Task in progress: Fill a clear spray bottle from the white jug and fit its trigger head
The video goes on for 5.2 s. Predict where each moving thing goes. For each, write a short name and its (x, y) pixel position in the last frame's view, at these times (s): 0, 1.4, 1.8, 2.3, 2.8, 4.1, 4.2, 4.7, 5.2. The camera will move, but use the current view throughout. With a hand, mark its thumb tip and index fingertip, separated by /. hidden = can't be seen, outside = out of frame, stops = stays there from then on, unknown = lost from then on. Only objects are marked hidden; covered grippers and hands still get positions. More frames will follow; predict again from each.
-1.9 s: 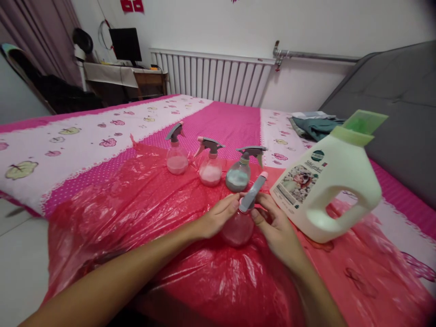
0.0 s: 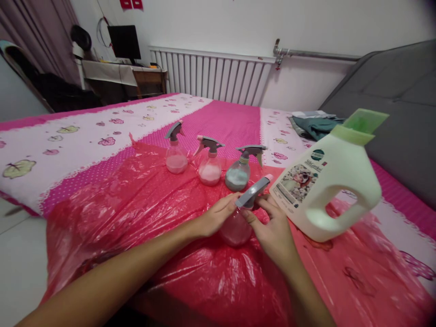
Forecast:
left hand: (239, 201)/(252, 196) (250, 244)/(257, 200) (250, 242)/(257, 204) (251, 239)/(255, 196) (251, 239)/(253, 199) (251, 241)/(256, 203) stops
right hand: (239, 206)/(240, 204) (243, 207)/(247, 200) (247, 210)/(245, 201) (246, 204)/(242, 194) (246, 203)/(243, 193) (241, 205)/(244, 199) (241, 205)/(244, 199) (243, 209)/(247, 203) (245, 210)/(250, 206)

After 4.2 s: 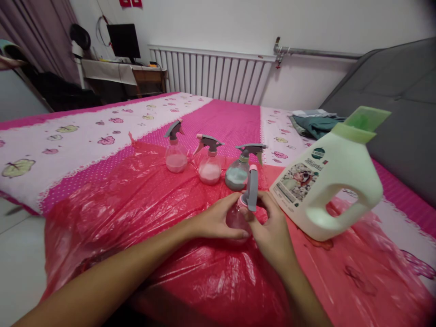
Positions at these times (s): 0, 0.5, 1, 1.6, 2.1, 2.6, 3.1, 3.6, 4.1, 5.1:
right hand: (240, 204)/(244, 198) (243, 208)/(246, 202) (245, 209)/(249, 205) (244, 209)/(248, 204) (242, 207)/(248, 204) (243, 208)/(247, 203) (243, 207)/(248, 204) (246, 209)/(248, 204) (239, 207)/(245, 191) (245, 202)/(255, 187)

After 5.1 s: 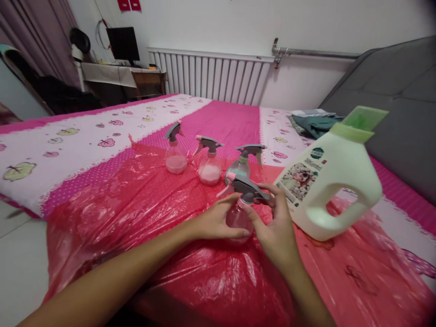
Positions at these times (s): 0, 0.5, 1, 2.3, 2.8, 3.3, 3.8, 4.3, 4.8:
grey and pink trigger head: (247, 189) (246, 196) (247, 199) (253, 200) (253, 196) (262, 198) (269, 198) (267, 198) (267, 203)
left hand: (251, 237)/(253, 198) (252, 241)/(258, 201) (253, 242)/(259, 201) (249, 237)/(255, 201) (252, 237)/(254, 198) (254, 236)/(255, 202) (257, 240)/(261, 206) (257, 239)/(259, 211) (258, 236)/(258, 207)
right hand: (245, 203)/(254, 187) (242, 207)/(254, 187) (243, 205)/(253, 187) (240, 209)/(248, 191) (252, 202)/(251, 189) (247, 203)/(251, 192) (254, 207)/(253, 200) (250, 202)/(254, 200) (253, 200)/(256, 198)

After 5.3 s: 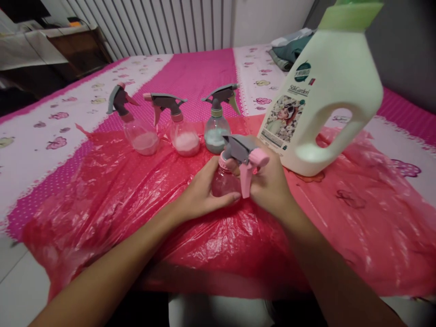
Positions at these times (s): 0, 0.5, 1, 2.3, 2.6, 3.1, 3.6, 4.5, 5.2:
grey and pink trigger head: (241, 154) (223, 161) (227, 156) (215, 138) (217, 139) (223, 139) (225, 139) stops
left hand: (242, 195)/(238, 163) (244, 197)/(239, 175) (231, 200)/(229, 156) (203, 163)/(206, 177) (223, 186)/(225, 159) (227, 187)/(229, 160) (226, 188)/(218, 159) (226, 186)/(221, 149) (226, 186)/(219, 148)
right hand: (222, 157)/(227, 156) (223, 173)/(223, 157) (212, 165)/(228, 158) (214, 177)/(218, 146) (216, 177)/(216, 152) (217, 175)/(223, 148) (213, 177)/(225, 150) (214, 175)/(220, 154) (214, 173)/(218, 153)

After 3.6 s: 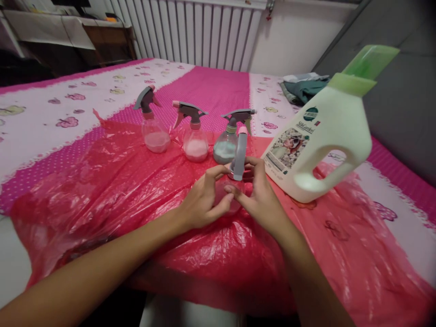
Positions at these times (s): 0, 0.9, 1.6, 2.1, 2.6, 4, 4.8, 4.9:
left hand: (232, 197)/(232, 170) (233, 196)/(236, 162) (232, 196)/(234, 161) (232, 195)/(236, 156) (232, 195)/(234, 155) (231, 196)/(232, 162) stops

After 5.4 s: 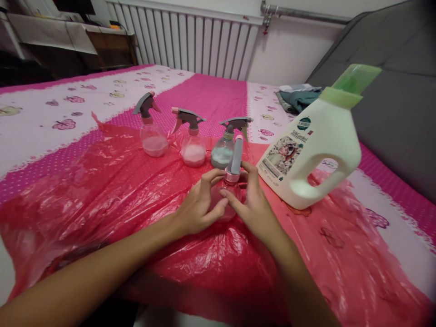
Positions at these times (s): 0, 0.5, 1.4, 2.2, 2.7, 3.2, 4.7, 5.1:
left hand: (226, 203)/(226, 172) (227, 201)/(228, 167) (227, 203)/(227, 167) (227, 201)/(235, 174) (227, 201)/(224, 165) (227, 202)/(228, 171) (226, 201)/(227, 173) (226, 201)/(229, 169)

